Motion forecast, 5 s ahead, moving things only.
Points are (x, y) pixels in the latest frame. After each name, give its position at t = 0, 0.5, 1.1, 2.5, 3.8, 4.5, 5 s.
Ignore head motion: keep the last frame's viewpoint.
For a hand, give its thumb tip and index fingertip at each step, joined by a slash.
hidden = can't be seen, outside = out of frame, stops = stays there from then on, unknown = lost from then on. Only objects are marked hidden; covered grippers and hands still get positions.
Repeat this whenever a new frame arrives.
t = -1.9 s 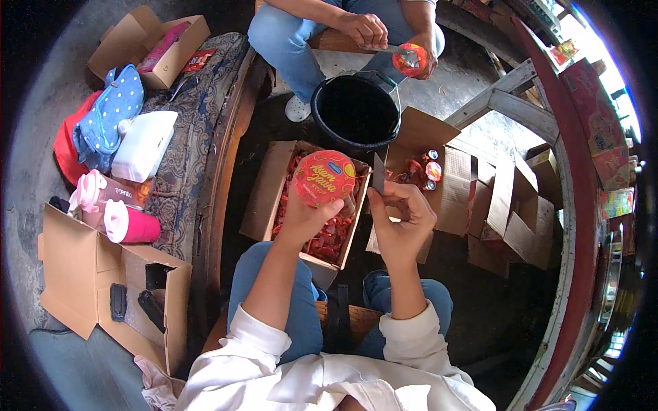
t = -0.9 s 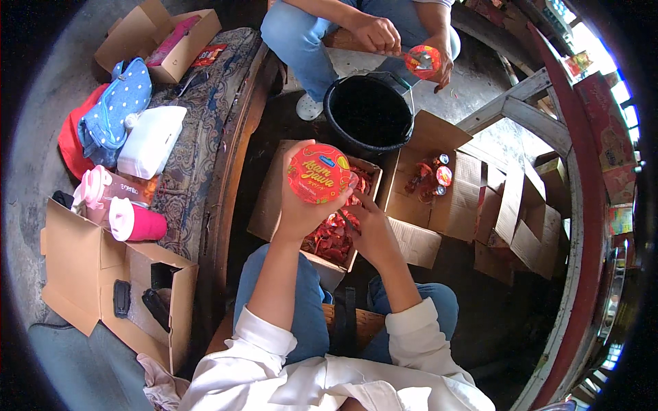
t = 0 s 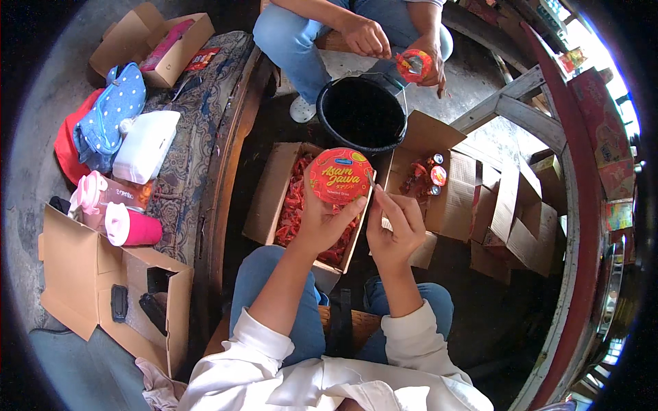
plastic drink cup with red lid: (340, 176) (355, 187) (352, 188) (368, 200) (374, 205) (363, 196) (353, 179)
small metal cutter blade: (373, 187) (389, 176) (402, 193) (379, 204) (389, 213) (391, 213) (404, 196)
left hand: (361, 200)/(332, 158) (373, 213)/(345, 166) (374, 215)/(343, 162) (380, 223)/(371, 180) (385, 227)/(377, 185) (378, 218)/(360, 172) (367, 197)/(338, 163)
right hand: (378, 201)/(378, 186) (391, 193)/(395, 178) (399, 201)/(404, 188) (385, 211)/(377, 196) (393, 217)/(386, 205) (409, 227)/(398, 215) (411, 208)/(409, 192)

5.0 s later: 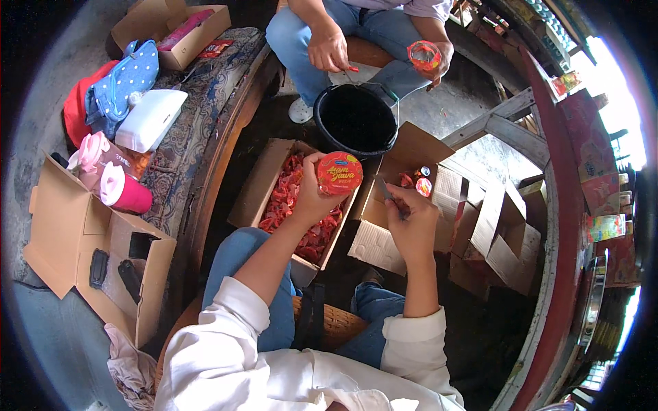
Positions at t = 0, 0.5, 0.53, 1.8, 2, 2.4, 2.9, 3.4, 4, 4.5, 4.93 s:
plastic drink cup with red lid: (339, 173) (345, 186) (345, 186) (348, 194) (349, 193) (347, 193) (346, 193) (343, 187) (325, 169) (342, 131) (334, 129)
small metal cutter blade: (386, 191) (361, 186) (361, 186) (356, 191) (357, 191) (352, 194) (350, 192) (360, 212) (382, 213) (391, 186) (388, 185)
left hand: (351, 191)/(327, 157) (362, 199)/(331, 161) (363, 200)/(330, 159) (364, 209)/(338, 159) (365, 207)/(337, 159) (362, 207)/(333, 158) (360, 206)/(331, 158) (358, 203)/(326, 155) (344, 182)/(306, 143) (354, 140)/(337, 121) (337, 131)/(334, 120)
right hand: (391, 203)/(391, 187) (365, 195)/(364, 180) (365, 194)/(364, 180) (362, 203)/(357, 189) (363, 205)/(358, 192) (363, 206)/(359, 195) (360, 208)/(355, 196) (370, 224)/(365, 213) (386, 226)/(394, 204) (393, 204)/(409, 182) (387, 201)/(402, 180)

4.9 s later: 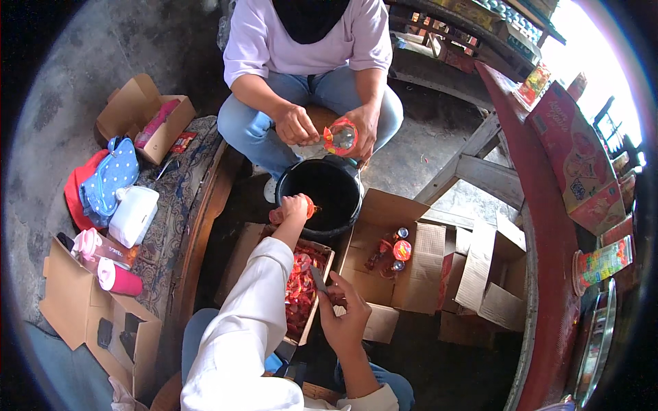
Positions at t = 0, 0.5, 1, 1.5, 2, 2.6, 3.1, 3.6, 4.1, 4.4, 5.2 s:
plastic drink cup with red lid: (299, 209) (285, 211) (307, 211) (304, 210) (304, 208) (304, 208) (275, 297) (283, 305) (292, 308) (289, 308) (287, 312)
small metal cutter blade: (319, 279) (311, 282) (332, 277) (349, 275) (350, 273) (368, 273) (317, 293) (293, 311) (299, 310) (300, 309) (293, 315)
left hand: (303, 210)/(299, 199) (287, 210)/(282, 199) (312, 225)/(299, 205) (314, 219)/(302, 202) (310, 225)/(300, 206) (311, 226)/(300, 201) (288, 316)/(268, 283) (298, 322)/(281, 291) (301, 324)/(285, 290) (301, 327)/(287, 293) (297, 333)/(297, 304)
right hand: (321, 294)/(333, 272) (316, 297)/(327, 276) (334, 292)/(346, 273) (349, 290)/(365, 273) (350, 290)/(366, 273) (361, 287)/(376, 273) (327, 308)/(337, 294) (315, 323)/(307, 317) stops

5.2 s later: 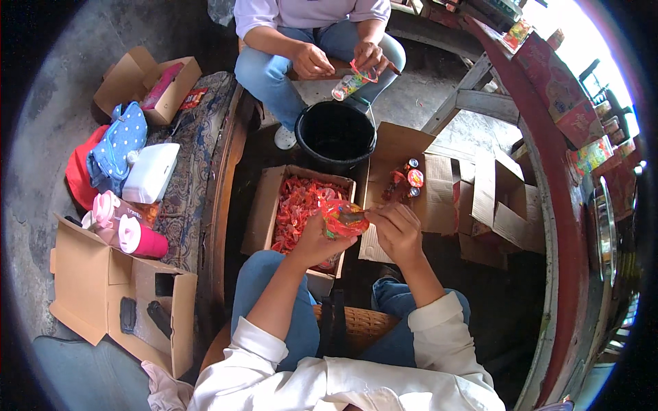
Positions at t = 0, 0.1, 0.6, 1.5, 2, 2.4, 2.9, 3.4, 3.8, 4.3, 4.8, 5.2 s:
plastic drink cup with red lid: (342, 219) (342, 219) (342, 215) (352, 216) (351, 216) (357, 231) (317, 204) (311, 194) (334, 199) (346, 210) (347, 212) (352, 227)
small metal cutter blade: (353, 217) (352, 216) (367, 212) (370, 203) (367, 198) (386, 180) (346, 197) (359, 185) (371, 173) (358, 187) (359, 194) (366, 193)
left hand: (355, 238)/(351, 210) (355, 237)/(351, 211) (354, 236)/(348, 208) (359, 236)/(348, 202) (356, 235)/(349, 203) (361, 252)/(363, 221) (336, 218)/(318, 189) (330, 210)/(304, 179) (337, 221)/(327, 188) (347, 227)/(337, 193) (347, 237)/(341, 203) (351, 253)/(354, 223)
right hand: (376, 221)/(371, 214) (376, 220)/(370, 214) (380, 216)/(380, 213) (369, 212)/(372, 208) (370, 210)/(373, 207) (390, 193)/(393, 192) (348, 206)/(349, 205) (343, 198)/(342, 189) (377, 189)/(377, 178) (359, 204)/(362, 198) (367, 207)/(370, 202) (377, 204)/(377, 202)

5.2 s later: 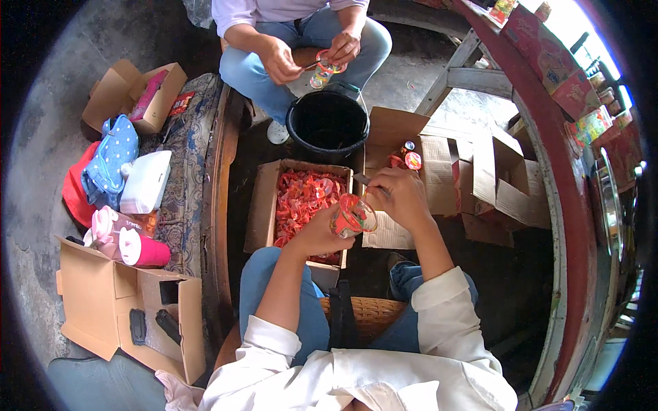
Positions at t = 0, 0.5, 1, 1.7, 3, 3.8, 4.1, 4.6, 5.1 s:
plastic drink cup with red lid: (353, 216) (347, 214) (333, 196) (339, 194) (327, 194) (298, 184) (287, 183) (307, 185) (320, 190)
small metal cutter blade: (363, 180) (358, 174) (370, 173) (357, 167) (361, 151) (329, 179) (320, 187) (336, 176) (340, 186)
left hand: (353, 242)/(354, 211) (350, 242)/(353, 212) (345, 220)/(332, 186) (340, 216)/(330, 178) (338, 207)/(328, 186) (320, 187)/(299, 171) (310, 185)/(290, 172) (324, 191)/(307, 174) (338, 201)/(323, 180)
right hand: (375, 190)/(376, 188) (367, 184)/(369, 181) (384, 184)/(381, 175) (356, 184)/(362, 181) (361, 167)/(366, 168) (329, 189)/(331, 184) (323, 193)/(327, 187) (354, 181)/(354, 176) (359, 192)/(357, 186)

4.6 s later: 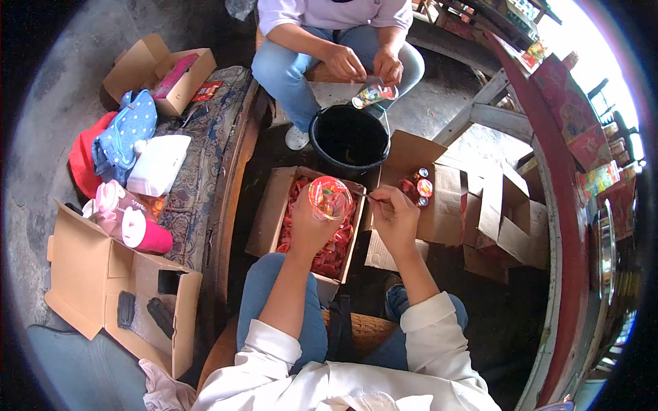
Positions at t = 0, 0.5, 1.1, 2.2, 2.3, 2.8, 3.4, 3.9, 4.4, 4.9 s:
plastic drink cup with red lid: (329, 198) (342, 206) (347, 210) (346, 209) (348, 210) (352, 207) (348, 208) (343, 209) (343, 213) (325, 204)
small metal cutter blade: (360, 194) (363, 205) (356, 209) (370, 202) (372, 207) (377, 200) (368, 193) (368, 187) (368, 186) (357, 198)
left hand: (345, 206)/(331, 187) (358, 218)/(347, 196) (360, 227)/(350, 200) (355, 223)/(346, 196) (357, 226)/(346, 193) (358, 223)/(345, 192) (361, 223)/(348, 197) (355, 227)/(350, 201) (352, 234)/(349, 210) (347, 216)/(333, 193)
right hand: (376, 201)/(377, 197) (381, 214)/(380, 208) (374, 217)/(373, 211) (361, 210)/(370, 201) (362, 209)/(369, 200) (370, 205)/(375, 201) (369, 206)/(374, 205) (373, 201)/(377, 200) (374, 197)/(379, 196) (356, 199)/(368, 203)

